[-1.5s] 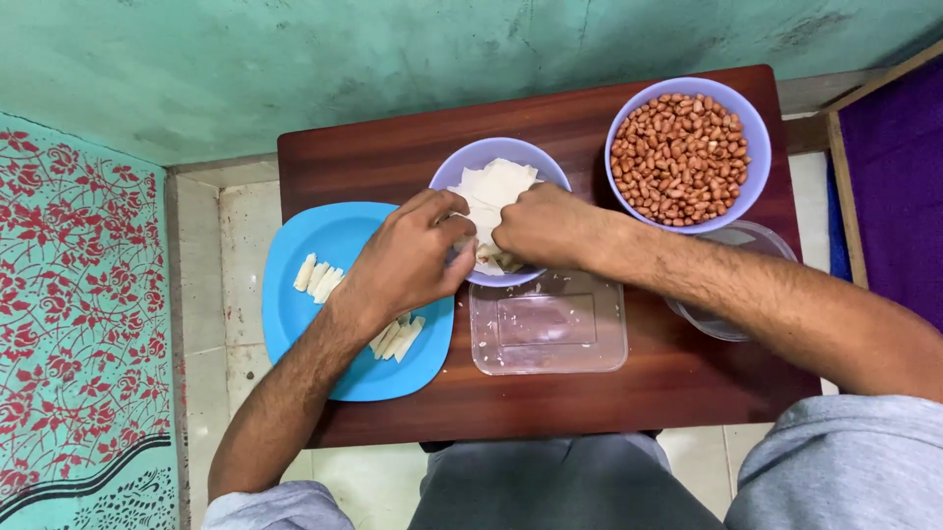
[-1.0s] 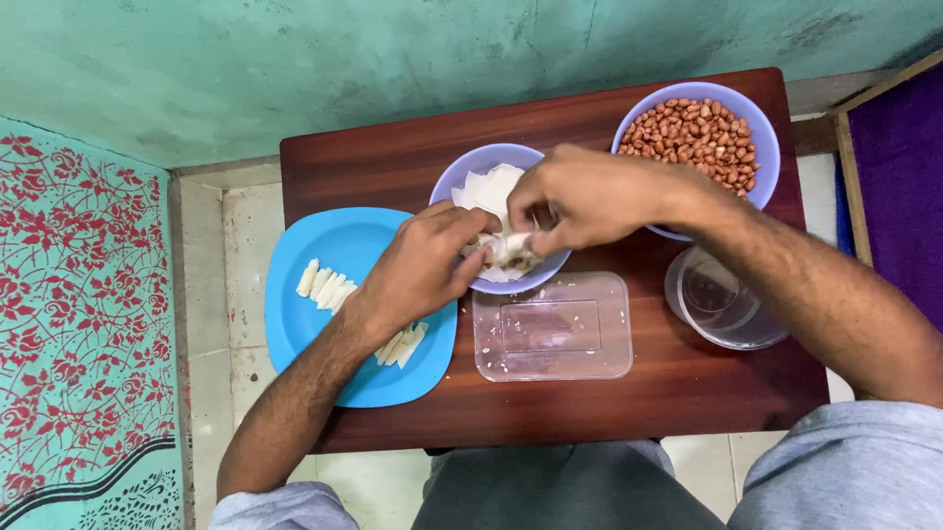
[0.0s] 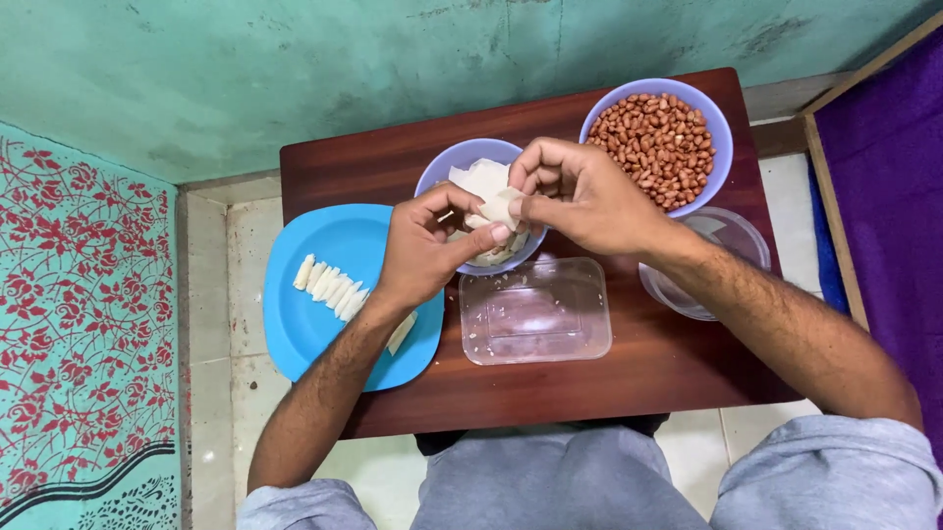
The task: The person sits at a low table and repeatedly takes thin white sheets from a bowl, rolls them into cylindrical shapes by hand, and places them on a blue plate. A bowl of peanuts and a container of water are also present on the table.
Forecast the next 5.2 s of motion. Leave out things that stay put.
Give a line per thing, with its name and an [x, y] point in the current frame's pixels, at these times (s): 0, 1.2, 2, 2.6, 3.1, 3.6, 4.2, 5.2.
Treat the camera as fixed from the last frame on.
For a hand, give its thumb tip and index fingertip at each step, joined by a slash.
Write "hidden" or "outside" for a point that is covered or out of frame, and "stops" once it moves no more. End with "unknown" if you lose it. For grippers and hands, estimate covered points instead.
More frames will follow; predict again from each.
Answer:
thin white pastry sheet: hidden hidden [483, 221] [496, 189] [506, 227] [530, 305] [540, 353] [534, 436]
left hand: [505, 231]/[487, 213] [484, 252]/[494, 252] [483, 237]/[487, 214] [495, 202]/[485, 165] [510, 249]/[492, 233] [523, 301]/[523, 286] [520, 352]/[527, 347] [532, 424]/[536, 406]
right hand: [509, 209]/[505, 191] [514, 230]/[519, 243] [513, 219]/[516, 221] [510, 173]/[504, 174] [520, 229]/[537, 205] [552, 298]/[547, 288] [564, 349]/[560, 349] [553, 439]/[535, 441]

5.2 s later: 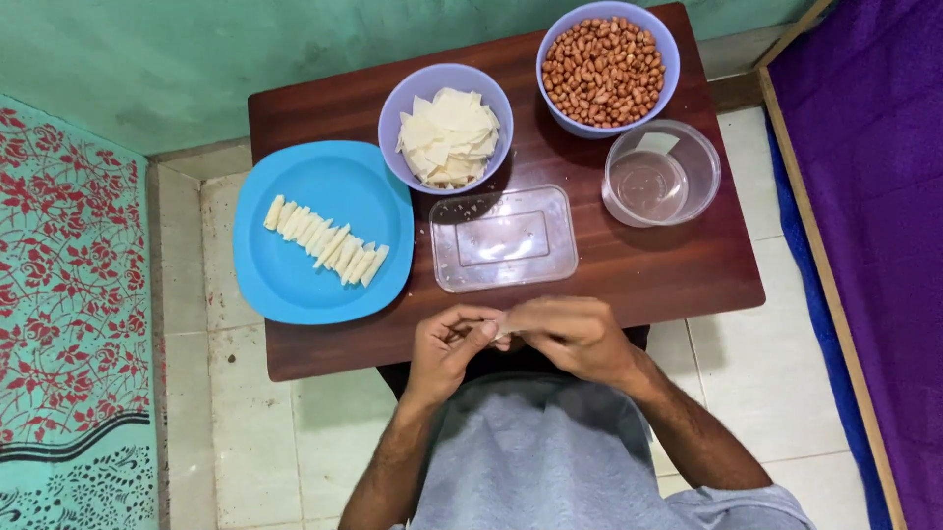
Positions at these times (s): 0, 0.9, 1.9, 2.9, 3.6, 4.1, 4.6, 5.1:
thin white pastry sheet: [500, 330] [525, 351] [518, 274] [512, 170] [504, 177] [511, 185] [503, 192] [505, 200]
left hand: [499, 323]/[504, 311] [511, 338]/[514, 327] [520, 283]/[521, 264] [492, 177]/[494, 174] [496, 184]/[497, 185] [491, 189]/[496, 161] [501, 212]/[488, 179] [503, 210]/[486, 183]
right hand: [516, 324]/[498, 323] [545, 359]/[521, 370] [542, 273]/[535, 270] [520, 179]/[508, 162] [524, 174]/[516, 177] [521, 187]/[515, 149] [509, 197]/[505, 159] [511, 190]/[511, 187]

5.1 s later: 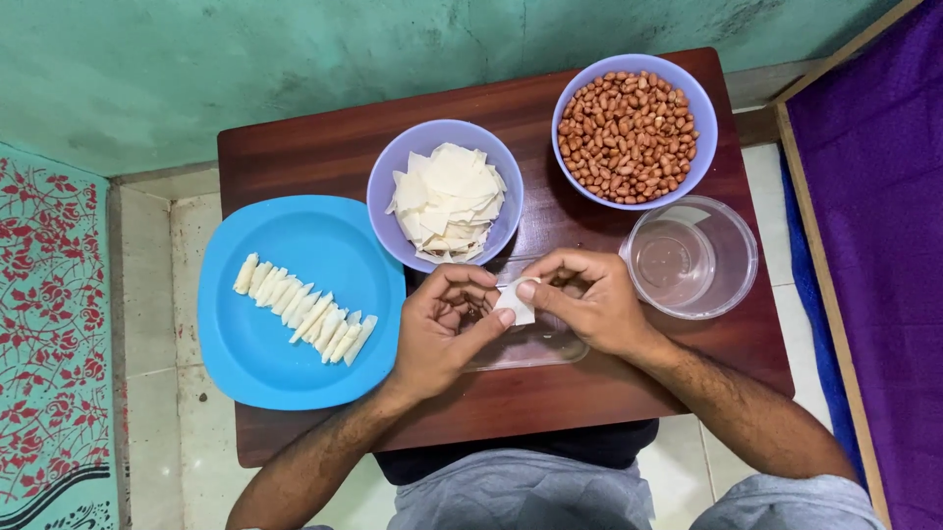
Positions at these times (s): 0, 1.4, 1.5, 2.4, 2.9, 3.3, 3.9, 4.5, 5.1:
thin white pastry sheet: [516, 302] [511, 294] [512, 297] [509, 290] [500, 318] [505, 324] [522, 340] [525, 357] [521, 374]
left hand: [513, 315]/[493, 280] [509, 322]/[500, 288] [513, 322]/[506, 299] [518, 325]/[507, 291] [490, 300]/[478, 275] [496, 311]/[498, 315] [507, 313]/[503, 307] [516, 331]/[510, 314] [516, 338]/[508, 318]
right hand: [523, 292]/[522, 285] [527, 289]/[529, 263] [530, 285]/[531, 276] [519, 301]/[516, 273] [505, 313]/[501, 299] [505, 311]/[505, 311] [515, 305]/[506, 310] [521, 334]/[518, 324] [516, 343]/[512, 336]

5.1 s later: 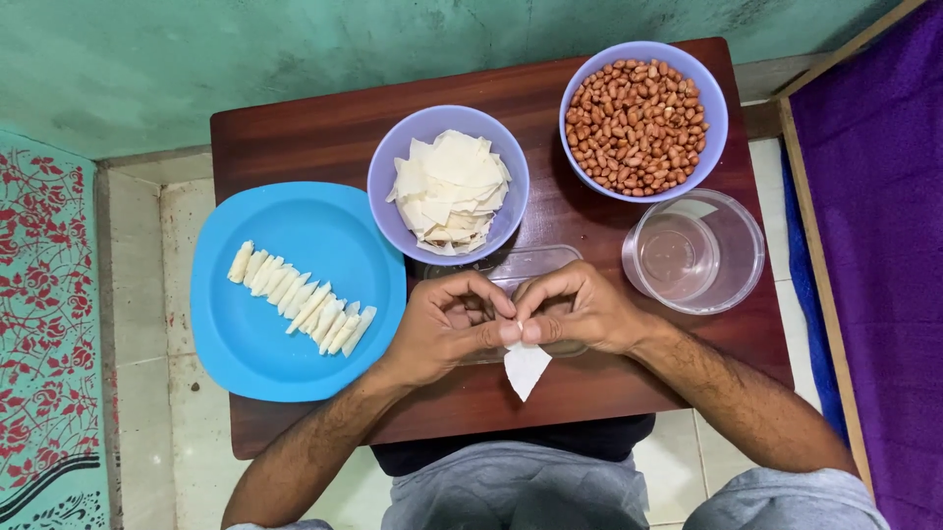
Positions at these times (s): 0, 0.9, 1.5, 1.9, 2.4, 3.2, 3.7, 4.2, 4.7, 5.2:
thin white pastry sheet: [525, 367] [530, 312] [516, 299] [516, 308] [511, 290] [512, 289] [510, 317] [513, 314] [510, 322] [510, 322]
left hand: [521, 331]/[512, 310] [515, 317]/[506, 279] [506, 294]/[488, 286] [508, 300]/[487, 280] [508, 298]/[483, 277] [513, 309]/[504, 284] [490, 318]/[488, 301] [510, 336]/[507, 323] [536, 300]/[534, 287] [578, 156]/[576, 121]
right hand: [519, 336]/[515, 328] [527, 280]/[524, 273] [524, 286]/[522, 301] [517, 297]/[520, 292] [519, 301]/[514, 306] [521, 306]/[519, 294] [526, 321]/[508, 285] [531, 319]/[532, 310] [655, 199]/[646, 173] [645, 160]/[630, 133]

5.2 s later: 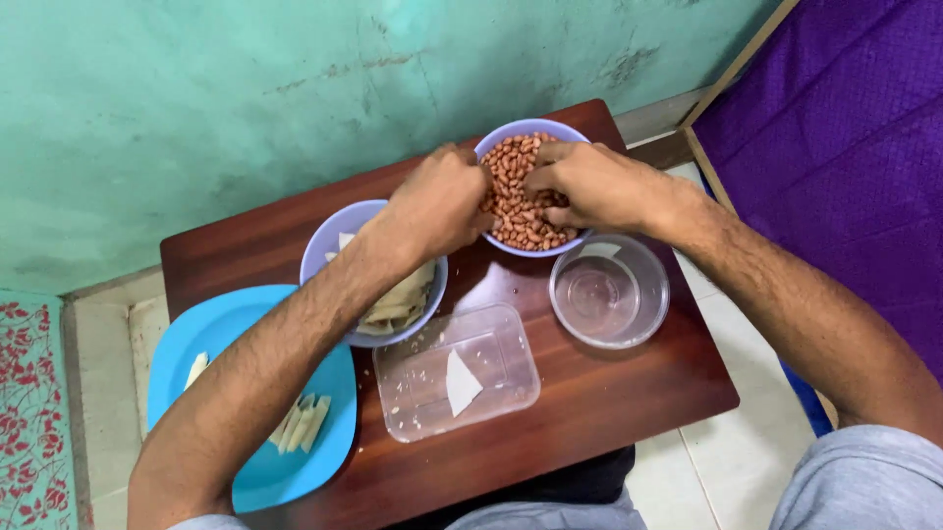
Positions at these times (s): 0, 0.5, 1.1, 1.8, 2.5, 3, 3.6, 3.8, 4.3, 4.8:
left hand: [489, 221]/[480, 192] [511, 200]/[517, 153] [508, 214]/[519, 185] [514, 185]/[520, 172] [508, 187]/[513, 171] [515, 221]/[517, 215] [527, 235]/[531, 225] [534, 235]/[537, 229] [521, 225]/[521, 214] [513, 285]/[499, 283]
right hand: [545, 216]/[528, 195] [551, 181]/[538, 176] [550, 195]/[540, 185] [550, 155]/[547, 163] [548, 167]/[545, 174] [551, 212]/[547, 213] [549, 201]/[550, 204] [567, 201]/[566, 199] [564, 207]/[553, 207] [592, 262]/[591, 265]

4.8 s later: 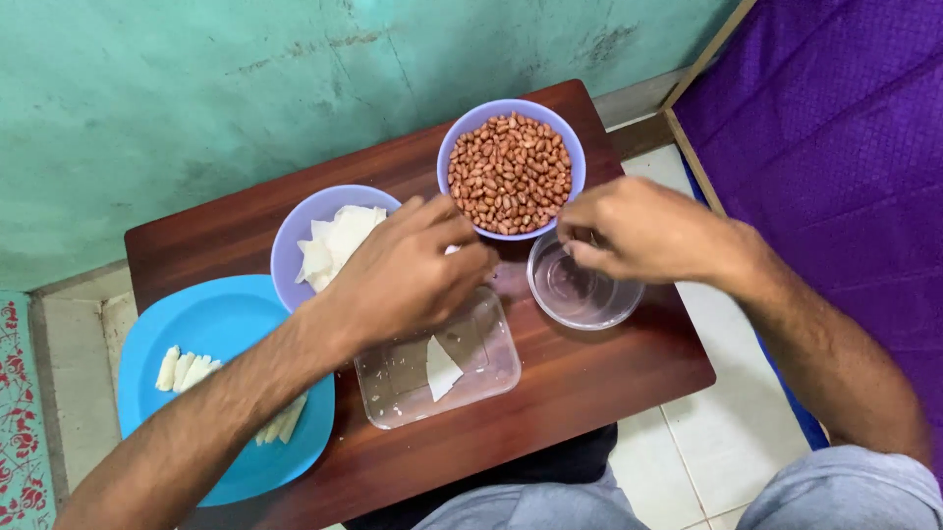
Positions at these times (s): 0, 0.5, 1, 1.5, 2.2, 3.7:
left hand: [489, 272]/[474, 270] [439, 392]/[431, 398] [436, 382]/[429, 381] [430, 379]/[424, 376] [426, 374]/[422, 378] [429, 373]/[418, 371]
right hand: [569, 247]/[569, 250] [547, 292]/[533, 289] [448, 375]/[438, 374] [438, 375]/[436, 374] [433, 376]/[433, 371] [436, 371]/[435, 365]

